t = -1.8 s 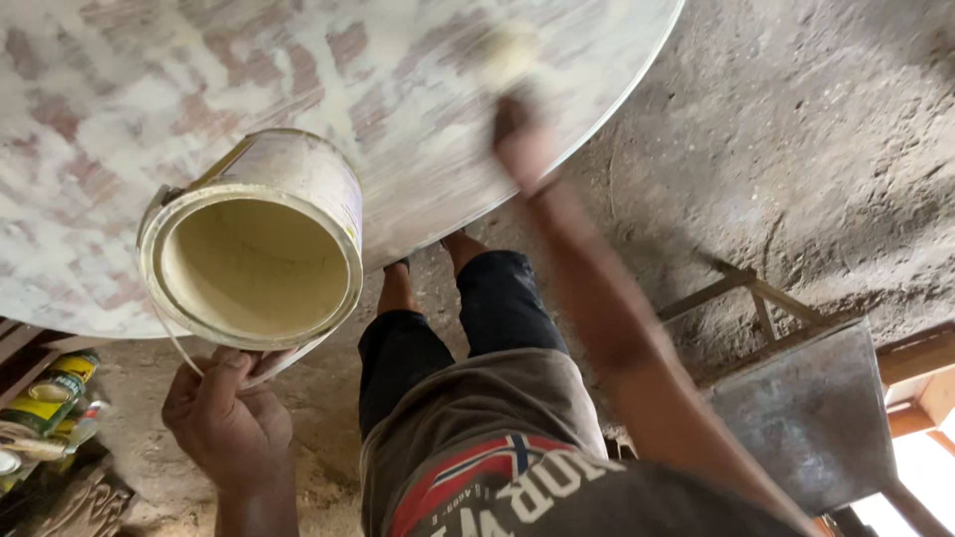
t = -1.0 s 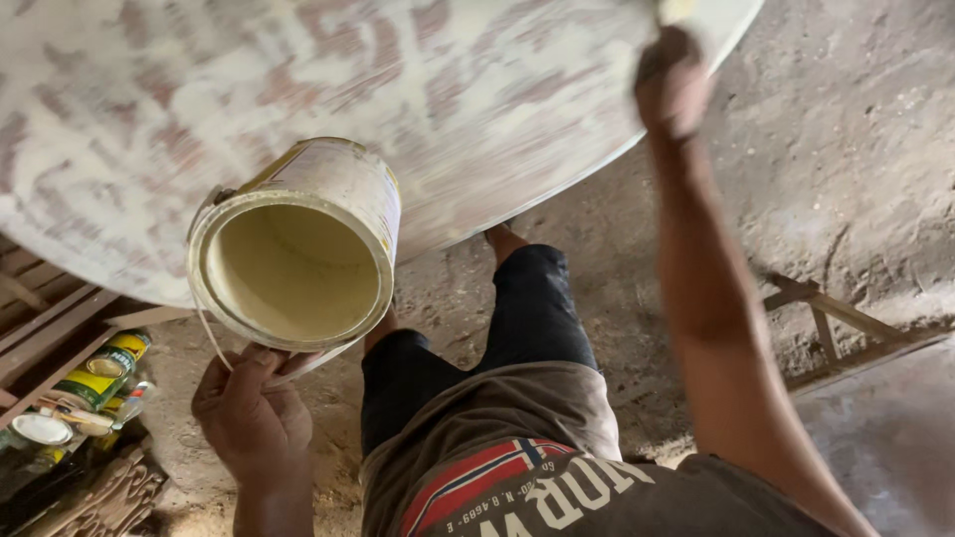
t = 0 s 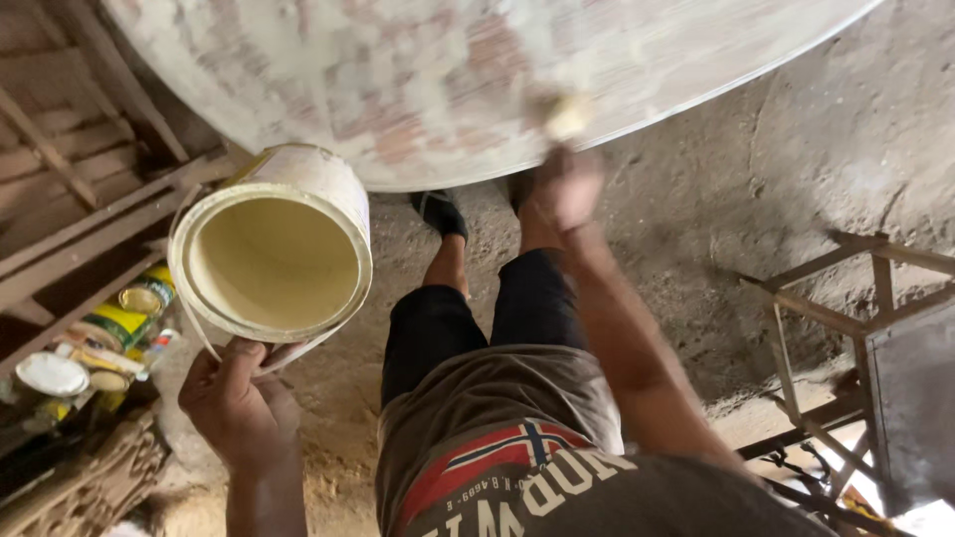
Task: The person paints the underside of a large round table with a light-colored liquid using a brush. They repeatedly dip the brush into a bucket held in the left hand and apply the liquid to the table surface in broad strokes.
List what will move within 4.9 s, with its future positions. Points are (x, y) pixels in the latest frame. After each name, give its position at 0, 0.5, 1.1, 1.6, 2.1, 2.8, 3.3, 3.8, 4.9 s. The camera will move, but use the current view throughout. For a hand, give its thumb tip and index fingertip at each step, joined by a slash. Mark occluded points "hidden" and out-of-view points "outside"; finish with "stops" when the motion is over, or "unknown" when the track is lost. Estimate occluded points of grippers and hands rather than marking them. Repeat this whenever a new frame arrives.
open paint can: (276, 246) (281, 244) (341, 193) (346, 211) (357, 166) (351, 145) (306, 249) (288, 278) (274, 327)
paintbrush: (566, 137) (584, 123) (344, 207) (327, 188) (323, 164) (672, 30) (427, 96) (443, 116) (551, 99)
left hand: (252, 345)/(256, 333) (270, 349)/(278, 339) (330, 310)/(306, 276) (344, 335)/(350, 354) (371, 301)/(320, 273) (355, 229)/(362, 241) (295, 338)/(306, 357) (288, 372)/(301, 371) (281, 408)/(277, 400)
right hand: (566, 144)/(557, 146) (591, 158)/(596, 155) (366, 242)/(326, 232) (331, 139)/(242, 93) (328, 169)/(267, 139) (727, 42)/(720, 30) (459, 102)/(455, 100) (459, 130)/(449, 117) (561, 93)/(559, 89)

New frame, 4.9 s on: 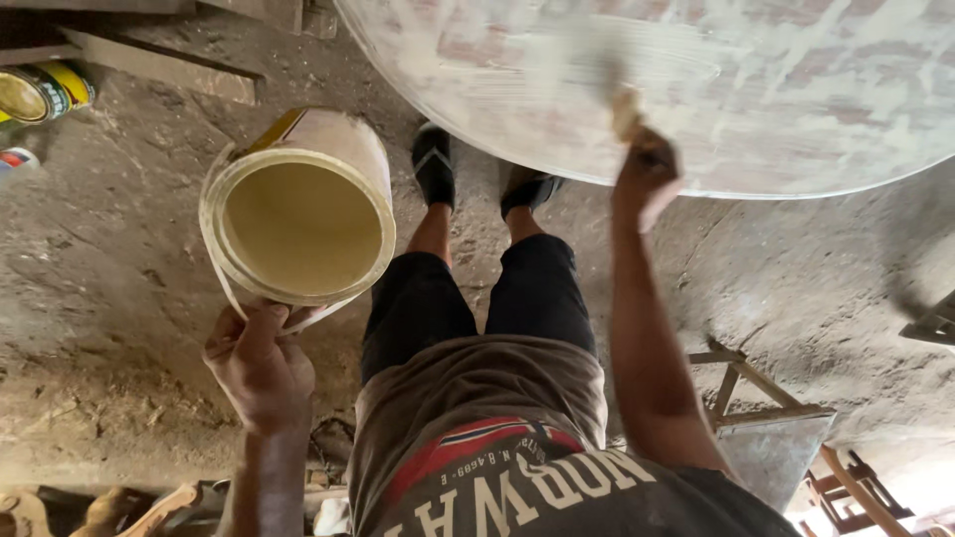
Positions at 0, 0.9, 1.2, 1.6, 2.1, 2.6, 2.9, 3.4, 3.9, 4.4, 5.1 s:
open paint can: (301, 212) (309, 213) (305, 200) (306, 195) (316, 195) (386, 169) (453, 156) (631, 123) (687, 122) (773, 88) (765, 61)
paintbrush: (634, 128) (466, 102) (589, 80) (503, 75) (755, 56) (600, 86) (818, 120) (723, 140) (705, 112) (793, 105) (813, 69)
left hand: (269, 308)/(272, 298) (281, 310)/(286, 311) (277, 303)/(282, 302) (276, 293)/(286, 302) (274, 291)/(286, 303) (342, 272)/(359, 279) (414, 285)/(424, 299) (586, 244)/(591, 239) (655, 233)/(646, 231) (727, 175)/(738, 172) (725, 154)/(727, 163)
right hand: (646, 129)/(647, 124) (468, 128)/(464, 114) (599, 70)/(600, 62) (473, 101)/(475, 100) (750, 12)/(753, 11) (617, 91)/(634, 83) (846, 90)/(857, 88) (756, 168)/(717, 146) (710, 137)/(706, 132) (787, 115)/(777, 114) (802, 86)/(805, 80)

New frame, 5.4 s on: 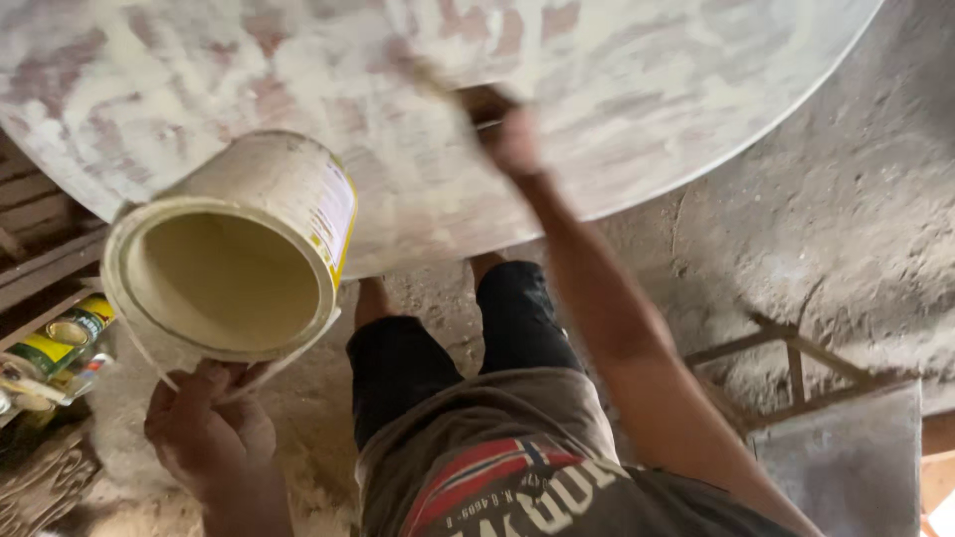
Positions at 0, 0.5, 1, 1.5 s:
open paint can: (234, 251) (114, 317) (18, 339) outside
paintbrush: (452, 92) (369, 125) (476, 91) (275, 191)
left hand: (203, 366)/(207, 356) (89, 420)/(91, 409) (5, 443)/(12, 437) outside
right hand: (489, 105)/(485, 103) (357, 146)/(355, 142) (475, 91)/(474, 98) (290, 188)/(279, 181)

